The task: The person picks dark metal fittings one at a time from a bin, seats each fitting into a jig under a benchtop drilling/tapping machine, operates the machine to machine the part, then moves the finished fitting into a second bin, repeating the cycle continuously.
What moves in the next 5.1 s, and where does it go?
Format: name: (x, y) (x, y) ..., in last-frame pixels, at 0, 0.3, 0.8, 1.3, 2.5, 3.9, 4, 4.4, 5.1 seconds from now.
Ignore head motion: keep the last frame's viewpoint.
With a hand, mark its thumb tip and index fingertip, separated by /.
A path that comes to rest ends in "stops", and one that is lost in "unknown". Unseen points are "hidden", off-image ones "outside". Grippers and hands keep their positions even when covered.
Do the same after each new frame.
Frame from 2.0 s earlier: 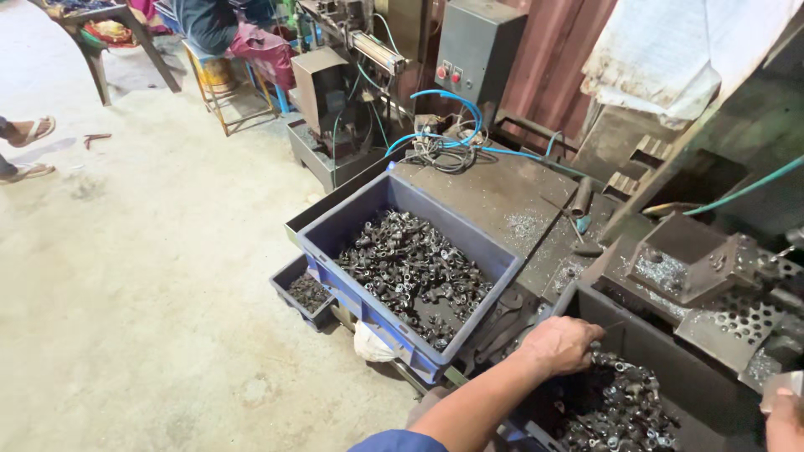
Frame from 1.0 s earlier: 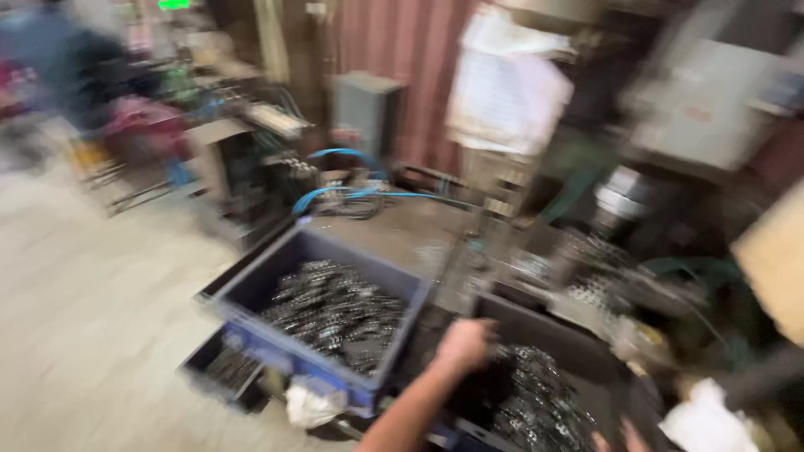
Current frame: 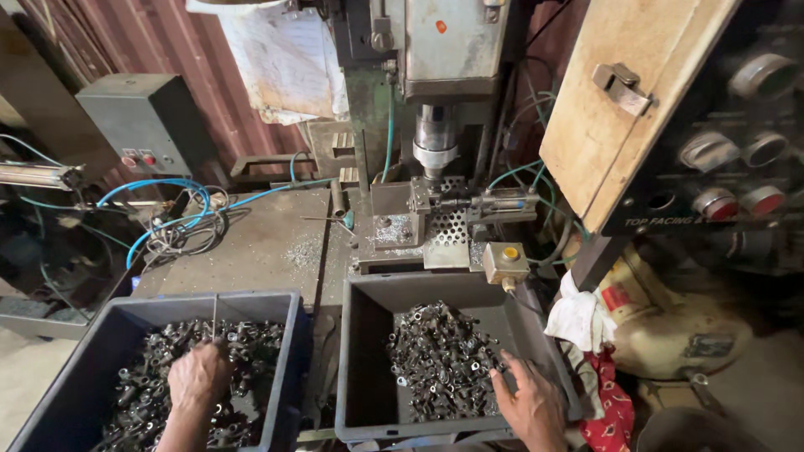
thin metal pick tool: (215, 324) (223, 341) (226, 345) (222, 346) (318, 340) (455, 43) (459, 40) (465, 33) (471, 31)
left hand: (222, 349)/(223, 354) (233, 364)/(234, 374) (238, 363)/(236, 377) (234, 363)/(231, 379) (327, 349)/(321, 343) (435, 66)/(440, 50) (438, 57)/(443, 45) (436, 52)/(449, 30) (438, 53)/(448, 41)

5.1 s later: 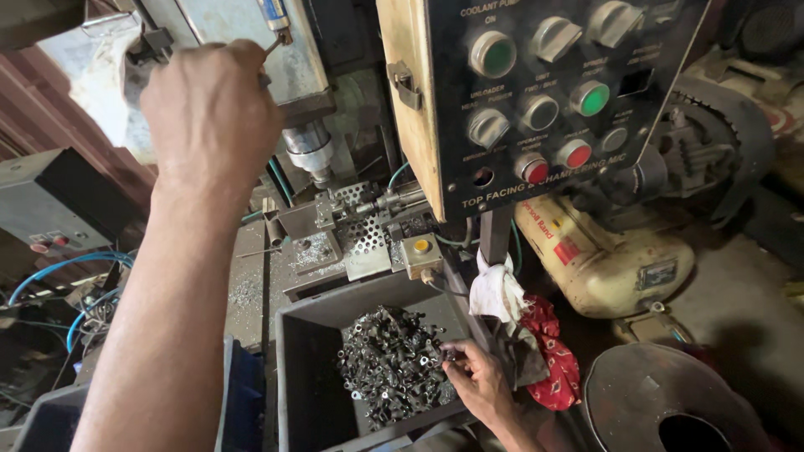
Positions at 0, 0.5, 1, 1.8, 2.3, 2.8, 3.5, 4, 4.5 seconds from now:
thin metal pick tool: (268, 53) (258, 54) (309, 339) (335, 353) (335, 354) (334, 353) (331, 347) (319, 331) (154, 391)
dark metal eye fitting: (448, 355) (453, 350) (456, 352) (373, 238) (386, 248) (378, 218) (358, 210) stops
left hand: (239, 82)/(251, 67) (250, 63)/(257, 50) (307, 339)/(308, 330) (331, 379)/(331, 353) (330, 379)/(329, 354) (330, 380)/(329, 355) (328, 373)/(328, 351) (308, 366)/(313, 340) (162, 426)/(163, 430)
right hand: (445, 365)/(446, 348) (454, 358)/(449, 341) (454, 360)/(453, 342) (380, 235)/(384, 236) (398, 239)/(399, 238) (384, 212)/(387, 210) (430, 245)/(436, 240) (409, 359)/(418, 334) (405, 388)/(410, 367)

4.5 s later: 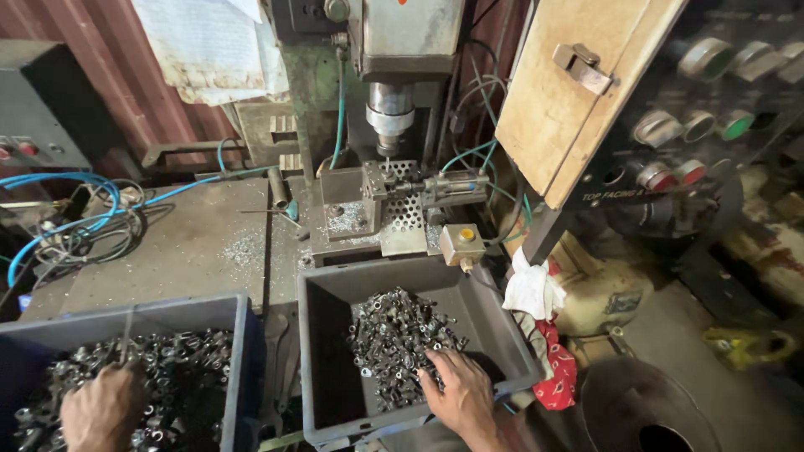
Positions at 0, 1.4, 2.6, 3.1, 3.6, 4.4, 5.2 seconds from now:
thin metal pick tool: (127, 339) (275, 364) hidden hidden hidden (386, 198) (345, 303)
dark metal eye fitting: hidden hidden (444, 377) (440, 376) (445, 370) (428, 363) (402, 211)
left hand: (133, 378)/(131, 384) (269, 384)/(265, 378) unknown
right hand: (423, 371)/(429, 351) (422, 376)/(427, 350) (425, 384)/(428, 367) (427, 382)/(430, 365) (428, 379)/(432, 358) (432, 377)/(432, 369) (408, 209)/(410, 208)

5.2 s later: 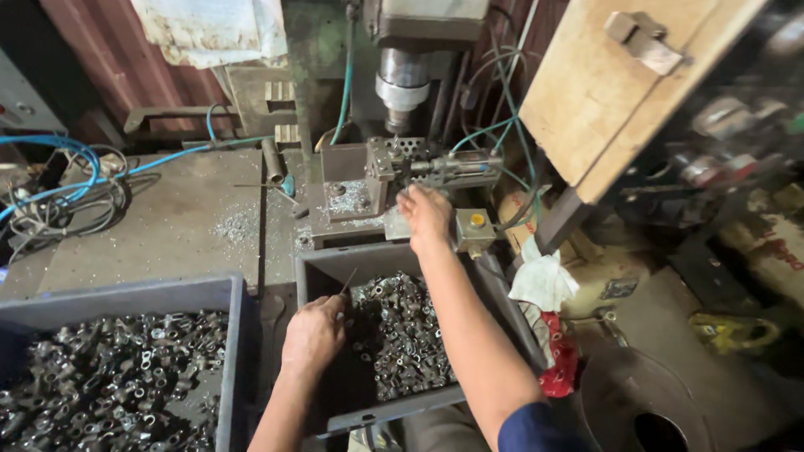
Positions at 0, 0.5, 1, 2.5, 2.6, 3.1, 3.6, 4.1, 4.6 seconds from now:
thin metal pick tool: (345, 286) (345, 286) (345, 284) (130, 338) (131, 338) (131, 342) (129, 323) (395, 329) (411, 322)
dark metal eye fitting: (407, 191) (406, 179) (402, 166) stops
left hand: (339, 317)/(342, 303) (339, 322)/(343, 300) (339, 319)/(343, 300) (153, 369)/(152, 382) (153, 367)/(153, 384) (157, 366)/(152, 384) (153, 351)/(150, 349) (400, 344)/(393, 341) (408, 356)/(410, 343)
right hand: (412, 189)/(414, 187) (415, 178)/(415, 178) (422, 194)/(424, 186) (419, 361)/(428, 338) (418, 362)/(426, 342) (419, 361)/(426, 342) (419, 360)/(424, 341) (422, 363)/(427, 335) (420, 366)/(411, 348)

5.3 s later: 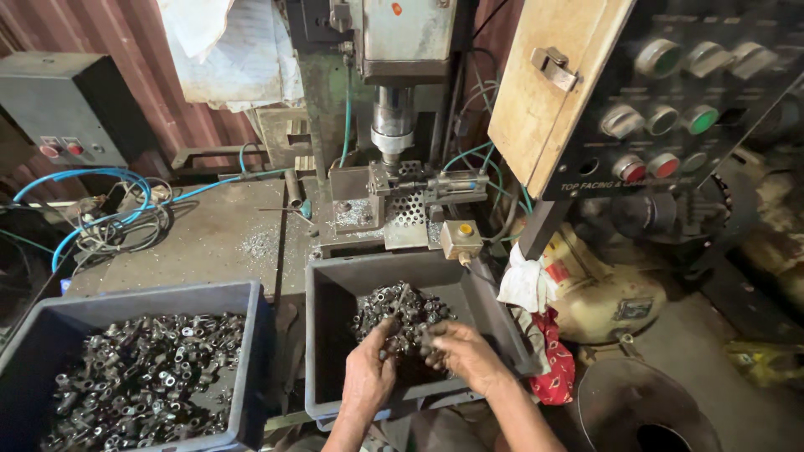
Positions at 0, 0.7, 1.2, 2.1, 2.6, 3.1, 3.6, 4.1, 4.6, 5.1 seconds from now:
thin metal pick tool: (396, 310) (360, 225) (385, 211) (395, 192) (364, 264) (357, 291) (360, 289) (356, 286) (263, 303) (186, 345)
dark metal eye fitting: (433, 342) (499, 323) (496, 322) (480, 326) (479, 322) (414, 237) (405, 196) (400, 186) stops
left hand: (389, 349)/(391, 320) (362, 233)/(363, 229) (386, 220)/(385, 217) (378, 200)/(375, 206) (363, 274)/(361, 269) (343, 317)/(347, 298) (345, 316)/(348, 296) (345, 309)/(346, 292) (266, 312)/(265, 299) (186, 375)/(186, 386)
right hand: (435, 342)/(429, 336) (508, 326)/(503, 322) (505, 331)/(500, 326) (489, 334)/(484, 326) (487, 331)/(483, 324) (425, 240)/(422, 235) (412, 194)/(413, 195) (453, 239)/(465, 220) (456, 320)/(470, 286) (459, 345)/(467, 325)

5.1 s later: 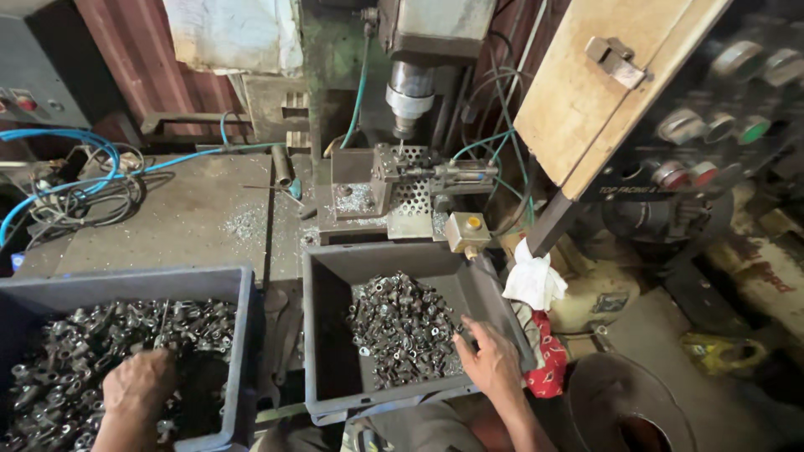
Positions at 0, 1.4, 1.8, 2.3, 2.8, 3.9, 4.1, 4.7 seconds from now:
thin metal pick tool: (161, 329) (127, 300) (344, 379) (366, 396) (353, 327) (390, 175) (387, 178) (341, 274)
dark metal eye fitting: hidden (166, 336) (390, 390) (412, 394) (498, 307) (463, 333) (462, 334) (447, 280)
left hand: (161, 361)/(160, 373) (184, 335)/(174, 330) (369, 374)/(369, 366) (396, 392)/(401, 392) (356, 365)/(358, 353) (373, 189)/(371, 189) (372, 192)/(370, 190) (331, 296)/(331, 285)
right hand: (457, 338)/(465, 318) (457, 377)/(457, 354) (397, 404)/(401, 370) (411, 406)/(413, 379) (489, 315)/(491, 301) (472, 344)/(470, 332) (472, 347)/(470, 334) (458, 286)/(456, 281)

